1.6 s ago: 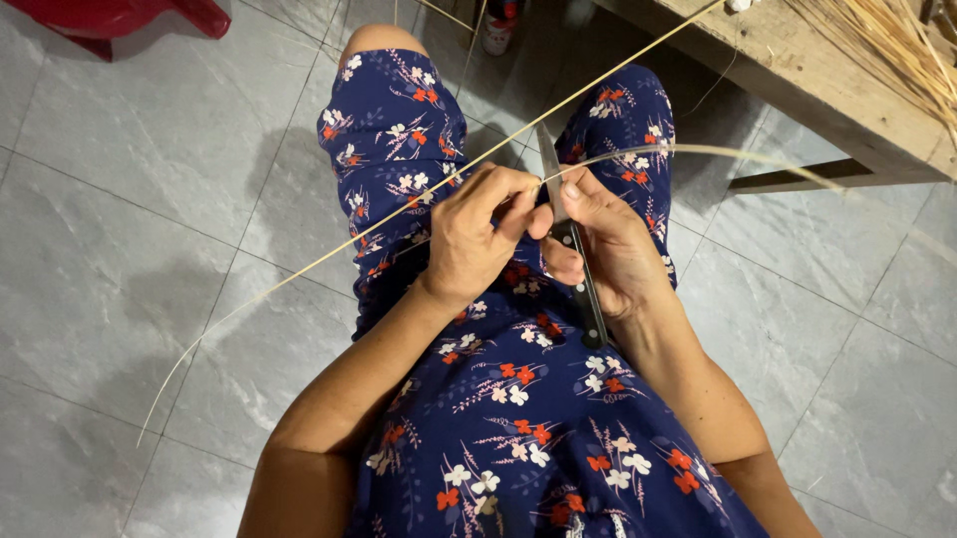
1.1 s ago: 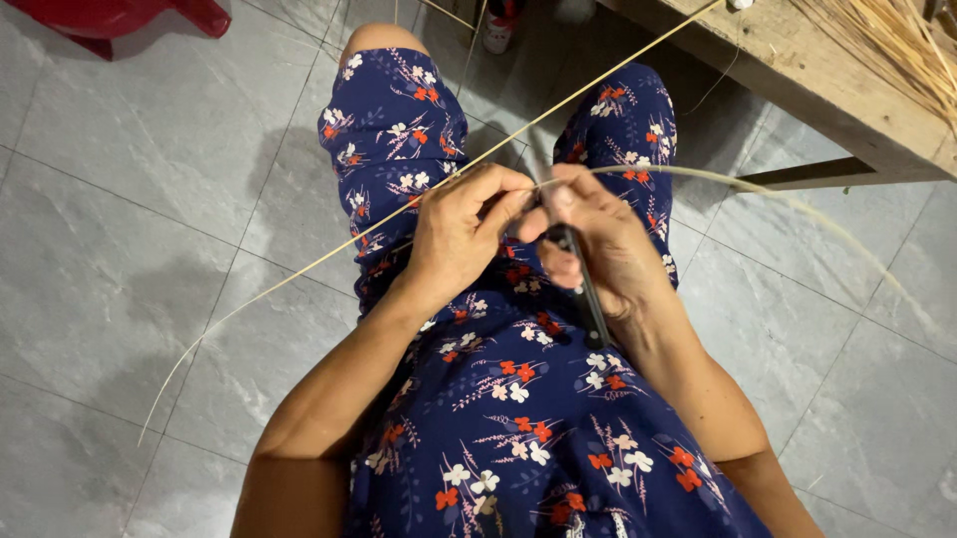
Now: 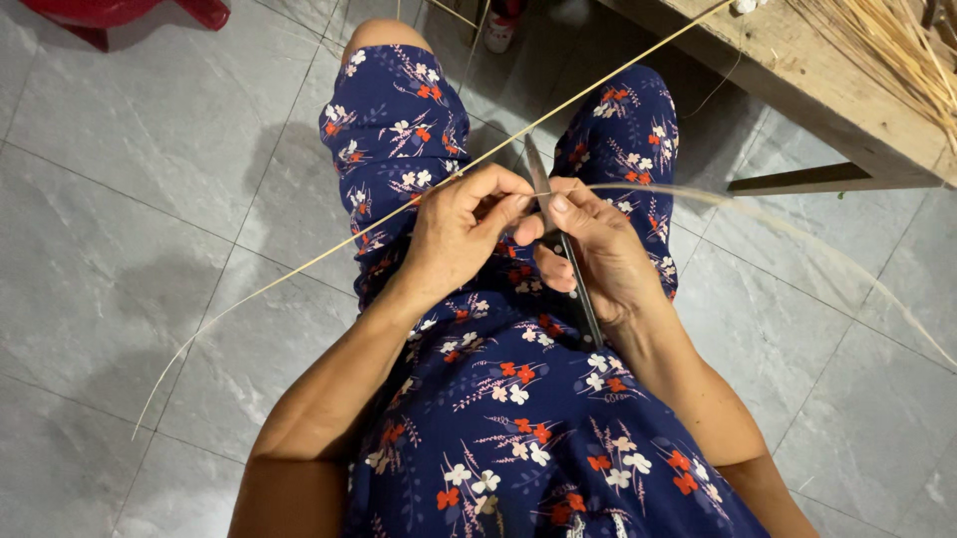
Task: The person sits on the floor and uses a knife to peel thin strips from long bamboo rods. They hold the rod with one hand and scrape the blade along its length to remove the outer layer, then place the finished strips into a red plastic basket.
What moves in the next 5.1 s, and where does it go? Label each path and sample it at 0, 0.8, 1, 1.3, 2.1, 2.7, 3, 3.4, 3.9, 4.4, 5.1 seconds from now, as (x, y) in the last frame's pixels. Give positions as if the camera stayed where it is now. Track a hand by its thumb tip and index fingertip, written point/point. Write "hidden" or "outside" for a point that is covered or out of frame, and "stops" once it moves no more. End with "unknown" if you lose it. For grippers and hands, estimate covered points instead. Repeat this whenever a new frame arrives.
thin split bamboo strands: (703, 196) (706, 182) (706, 179) (708, 188) (712, 173) (711, 181) (710, 157) (712, 144) (718, 184) (716, 173) (718, 196)
left hand: (523, 196)/(524, 190) (520, 200)/(519, 195) (523, 199)/(521, 196) (528, 196)/(522, 194) (518, 201)/(518, 191) (521, 198)/(517, 194) (520, 192)/(514, 193) (526, 194)/(522, 194) (529, 199)/(528, 191) (524, 201)/(524, 196) (521, 180)/(513, 133)

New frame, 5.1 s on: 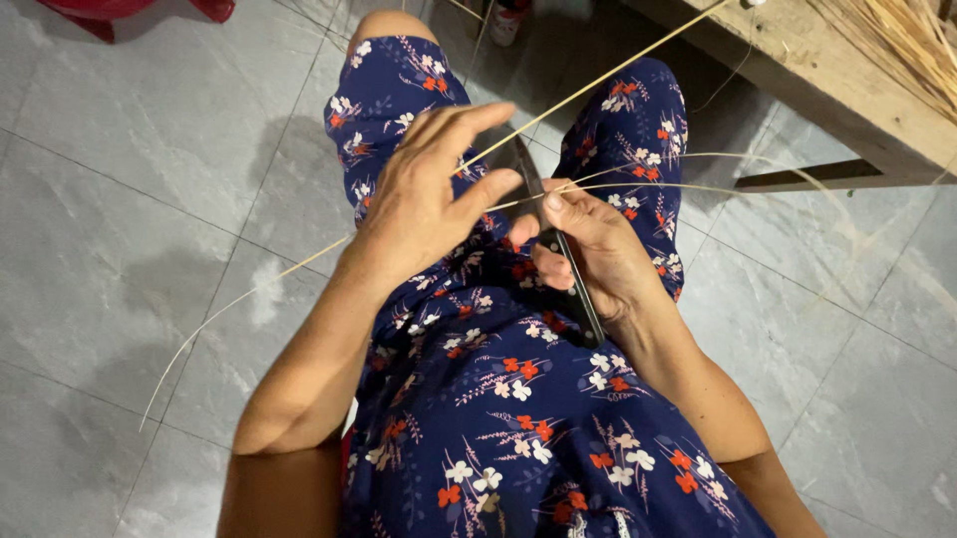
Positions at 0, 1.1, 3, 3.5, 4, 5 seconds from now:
black-handled knife: (558, 242) (599, 187) (681, 124) (679, 135) (705, 70) (766, 123)
thin split bamboo strands: (715, 187) (579, 39) (477, 213) (483, 246) (507, 221) (613, 93)
left hand: (516, 175)/(507, 128) (412, 134)/(432, 145) unknown
right hand: (557, 194)/(534, 202) (579, 175)/(555, 145) (677, 78)/(670, 82) (689, 79)/(672, 94) (660, 76)/(668, 102) (822, 67)/(788, 69)

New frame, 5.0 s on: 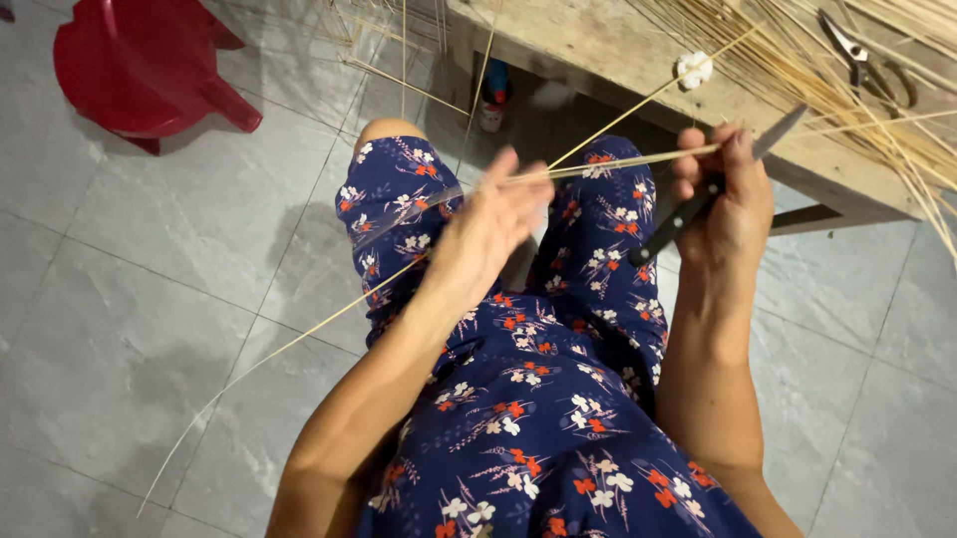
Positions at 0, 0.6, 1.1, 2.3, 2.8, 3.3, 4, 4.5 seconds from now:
black-handled knife: (715, 185) (589, 165) (567, 155) (622, 178) (643, 163) (691, 214) (684, 216) (615, 206)
thin split bamboo strands: (576, 170) (523, 317) (512, 311) (493, 139) (473, 202) (278, 176) (323, 127) (518, 219)
long bamboo strip: (411, 266) (411, 266) (411, 266) (494, 201) (496, 230) (478, 276) (491, 303) (482, 325)
left hand: (482, 188)/(512, 155) (486, 210)/(512, 211) (466, 225)/(493, 224) (483, 186)/(484, 174) (460, 235)/(473, 233) (270, 223)/(272, 203) (303, 153)/(323, 145) (492, 224)/(505, 218)
right hand: (752, 139)/(725, 141) (571, 174)/(556, 177) (548, 156)/(537, 157) (608, 163)/(594, 156) (640, 139)/(624, 134) (703, 170)/(696, 159) (689, 172)/(676, 166) (602, 191)/(578, 168)

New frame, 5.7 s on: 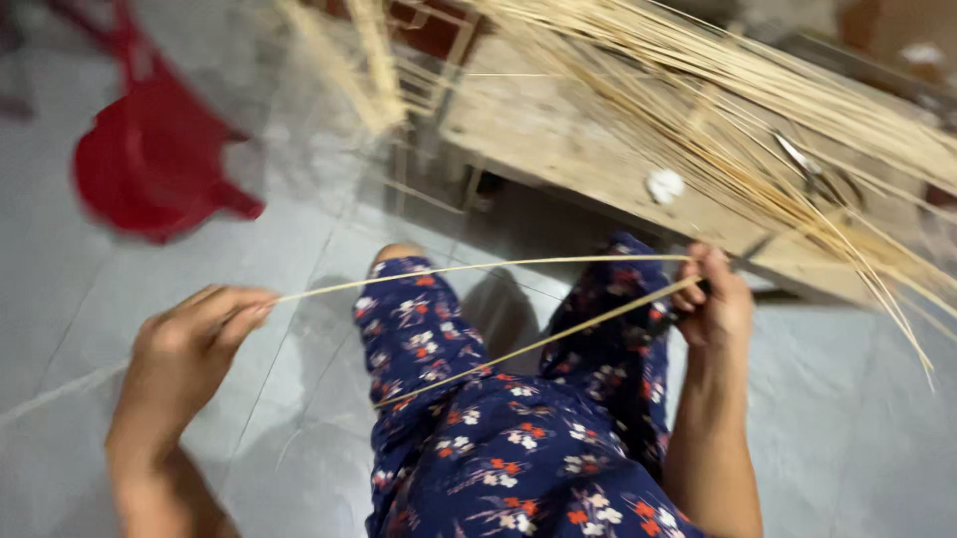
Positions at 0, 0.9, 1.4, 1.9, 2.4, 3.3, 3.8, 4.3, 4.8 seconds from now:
black-handled knife: (727, 276) (657, 284) (607, 268) (629, 271) (617, 266) (580, 250) (576, 252) (586, 267) (585, 257)
thin split bamboo strands: (359, 282) (552, 268) (531, 280) (146, 247) (79, 206) (198, 184) (260, 259) (76, 206) (70, 184)
long bamboo strip: (523, 350) (531, 341) (488, 343) (483, 352) (492, 346) (463, 351) (463, 349) (471, 354) (476, 354)
red plastic chair: (153, 149) (153, 149) (153, 149) (153, 149) (153, 149) (153, 149) (153, 149) (153, 149) (61, 190)
left hand: (264, 312)/(263, 296) (383, 265)/(386, 231) (520, 287)/(529, 286) (164, 273)/(186, 268) (96, 198)/(100, 202) (225, 215)/(236, 205) (278, 292)/(288, 279) (98, 199)/(98, 203) (95, 193)/(77, 198)
right hand: (722, 250)/(697, 254) (661, 245)/(639, 251) (585, 246)/(566, 251) (620, 237)/(600, 236) (607, 234)/(588, 236) (567, 229)/(551, 235) (562, 229)/(545, 230) (574, 229)/(558, 230) (569, 225)/(551, 230)

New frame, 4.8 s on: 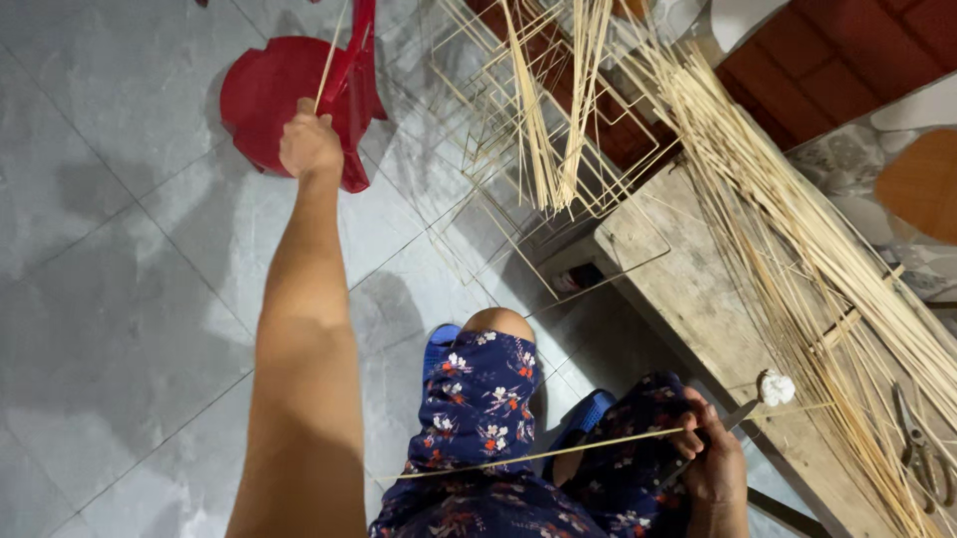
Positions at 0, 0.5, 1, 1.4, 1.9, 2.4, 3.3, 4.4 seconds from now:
black-handled knife: (709, 444) (710, 434) (708, 441) (718, 459) (732, 474) (747, 514) outside outside
thin split bamboo strands: (318, 102) (252, 296) (225, 285) (201, 276) (303, 341) (355, 309) stops
long bamboo strip: (546, 453) (535, 449) (537, 444) (530, 445) (550, 447) (561, 496) outside outside
red plastic chair: (304, 97) (322, 235) (291, 373) stops
left hand: (328, 117)/(312, 112) (240, 324)/(236, 307) (81, 418)/(77, 411) (283, 283)/(296, 278) (372, 327)/(372, 327) (577, 363)/(591, 349) outside outside
right hand: (712, 405)/(686, 393) (713, 395)/(689, 384) (712, 403)/(690, 391) (724, 423)/(703, 408) (744, 435)/(722, 422) (621, 459)/(599, 451) outside outside

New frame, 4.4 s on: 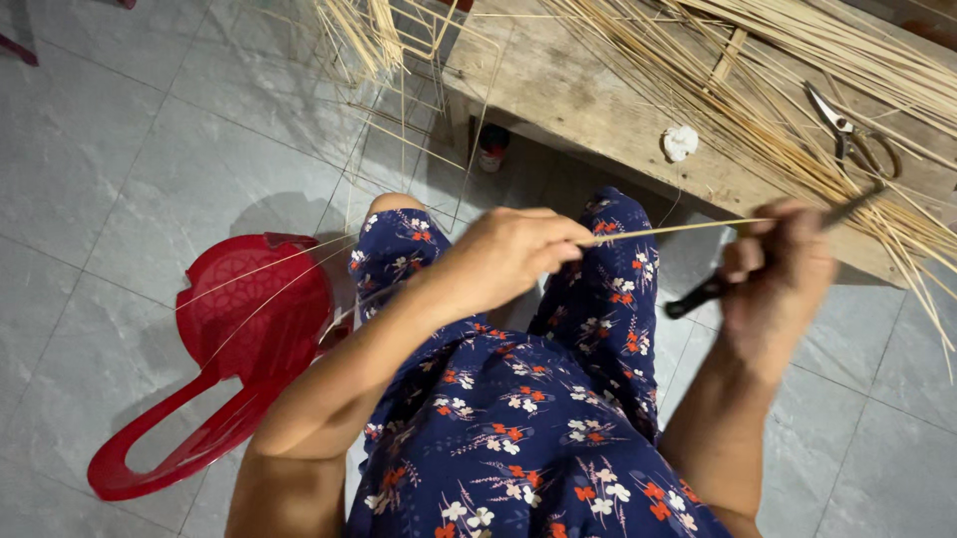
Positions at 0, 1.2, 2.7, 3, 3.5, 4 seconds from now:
black-handled knife: (770, 251) (659, 222) (677, 126) (669, 97) (672, 120) (701, 122)
long bamboo strip: (613, 236) (532, 376) (559, 413) (536, 386) (510, 392) (519, 398)
left hand: (572, 245)/(582, 239) (511, 240)/(523, 208) (562, 299)/(555, 289) (604, 290)/(600, 277) (545, 235)/(593, 248) (515, 234)/(531, 224)
right hand: (811, 224)/(775, 224) (665, 178)/(652, 178) (688, 88)/(671, 77) (666, 69)/(657, 58) (672, 72)/(654, 64) (699, 83)/(682, 86)

